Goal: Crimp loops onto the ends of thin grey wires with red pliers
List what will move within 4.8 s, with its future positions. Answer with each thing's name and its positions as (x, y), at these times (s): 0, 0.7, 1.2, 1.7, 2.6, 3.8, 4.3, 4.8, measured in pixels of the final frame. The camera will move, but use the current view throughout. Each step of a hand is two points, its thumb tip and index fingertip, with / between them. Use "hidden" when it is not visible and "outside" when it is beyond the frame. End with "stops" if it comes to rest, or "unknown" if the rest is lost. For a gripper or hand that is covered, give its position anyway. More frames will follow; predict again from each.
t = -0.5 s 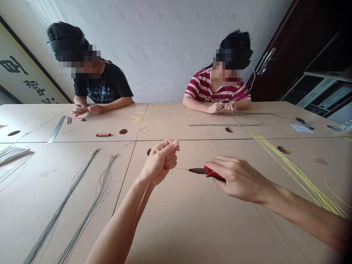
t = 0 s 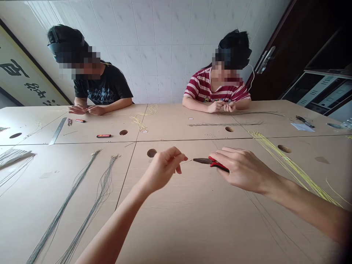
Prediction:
red and black pliers: (212, 163) (209, 174) (207, 175) (207, 174) (208, 179) (214, 151) (208, 147) (203, 150)
thin grey wire: (188, 161) (186, 176) (185, 179) (185, 177) (183, 183) (186, 160) (191, 156) (189, 158)
left hand: (182, 156)/(182, 164) (180, 179)/(176, 188) (178, 182)/(170, 189) (177, 179)/(171, 188) (175, 182)/(171, 196) (184, 161)/(182, 166) (189, 156)/(186, 162) (187, 158)/(183, 164)
right hand: (218, 162)/(214, 166) (217, 168)/(212, 172) (213, 168)/(209, 173) (211, 168)/(209, 173) (212, 174)/(211, 179) (202, 161)/(200, 155) (197, 154)/(197, 152) (191, 156)/(191, 153)

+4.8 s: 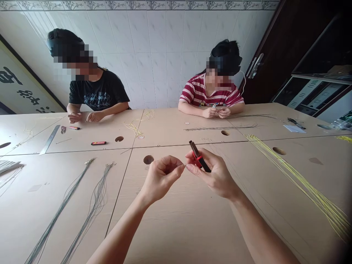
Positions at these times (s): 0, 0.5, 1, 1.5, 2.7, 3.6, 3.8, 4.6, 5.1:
red and black pliers: (199, 158) (200, 150) (237, 137) (205, 155) (201, 158) (201, 158) stops
thin grey wire: (185, 166) (175, 163) (217, 147) (182, 168) (183, 169) stops
left hand: (184, 166)/(180, 172) (150, 148)/(157, 154) (101, 147)/(101, 161) (181, 173)/(182, 164) (181, 171)/(182, 174) (181, 171)/(182, 173) (180, 171)/(181, 175) stops
right hand: (187, 164)/(187, 161) (185, 158)/(186, 151) (218, 141)/(222, 136) (190, 163)/(190, 155) (185, 167)/(186, 158) stops

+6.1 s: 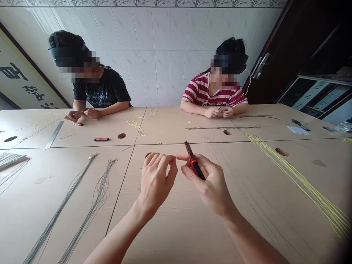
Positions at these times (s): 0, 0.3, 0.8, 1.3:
left hand: (173, 160)/(176, 164) (172, 167)/(183, 163) (173, 170)/(186, 166) (178, 160)/(180, 164)
right hand: (183, 166)/(178, 158) (184, 162)/(182, 157) (185, 158)/(184, 154) (180, 161)/(181, 154)

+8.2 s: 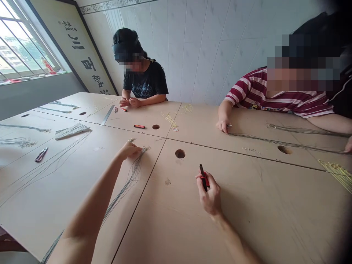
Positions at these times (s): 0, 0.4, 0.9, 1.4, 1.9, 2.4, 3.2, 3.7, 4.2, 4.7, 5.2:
red and black pliers: (204, 178) (204, 178) (204, 179) (204, 179) (204, 179) (203, 178) (167, 161) (171, 160) (181, 143) (253, 109) outside
thin grey wire: hidden hidden hidden hidden hidden (122, 153) (158, 163) (155, 163) (166, 153) (224, 129) (301, 124)
right hand: (200, 178)/(197, 178) (200, 177)/(198, 178) (200, 178)/(198, 179) (200, 178)/(198, 178) (200, 179)/(198, 178) (199, 179)/(198, 178) (160, 168)/(162, 164) (166, 166)/(165, 162) (179, 148)/(176, 144) (240, 115)/(237, 107) (319, 98)/(332, 86)

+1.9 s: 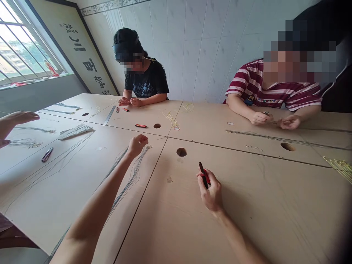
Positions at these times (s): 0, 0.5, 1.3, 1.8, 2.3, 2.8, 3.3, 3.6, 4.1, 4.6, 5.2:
red and black pliers: (204, 175) (203, 175) (167, 158) (171, 157) (181, 140) (251, 103) outside (255, 132) (243, 144) (252, 145) (251, 144)
thin grey wire: hidden (123, 151) (158, 160) (155, 160) (165, 150) (223, 125) (299, 117) (228, 146) (226, 166) (228, 156) (224, 166)
left hand: (147, 141)/(147, 140) (147, 138)/(147, 137) (164, 162)/(161, 158) (149, 165)/(149, 159) unknown
right hand: (200, 176)/(198, 175) (200, 176)/(198, 174) (159, 165)/(162, 161) (166, 162)/(165, 159) (179, 145)/(175, 141) (239, 110)/(235, 102) (317, 90)/(330, 77) (242, 130)/(241, 123) (232, 140)/(229, 135) (238, 138)/(237, 135) (239, 138)/(237, 134)

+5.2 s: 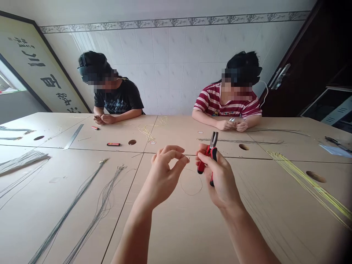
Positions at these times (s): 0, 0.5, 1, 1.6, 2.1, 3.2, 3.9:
red and black pliers: (210, 155) (210, 155) (208, 156) (201, 162) (202, 163) (207, 162) (208, 162)
thin grey wire: (191, 180) (191, 178) (191, 180) (186, 182) (178, 187) stops
right hand: (199, 151)/(199, 148) (194, 158)/(197, 151) (195, 159)/(195, 151) (194, 165)/(191, 156) (195, 166)/(192, 158) (194, 165)/(193, 157) (195, 164)/(195, 158)

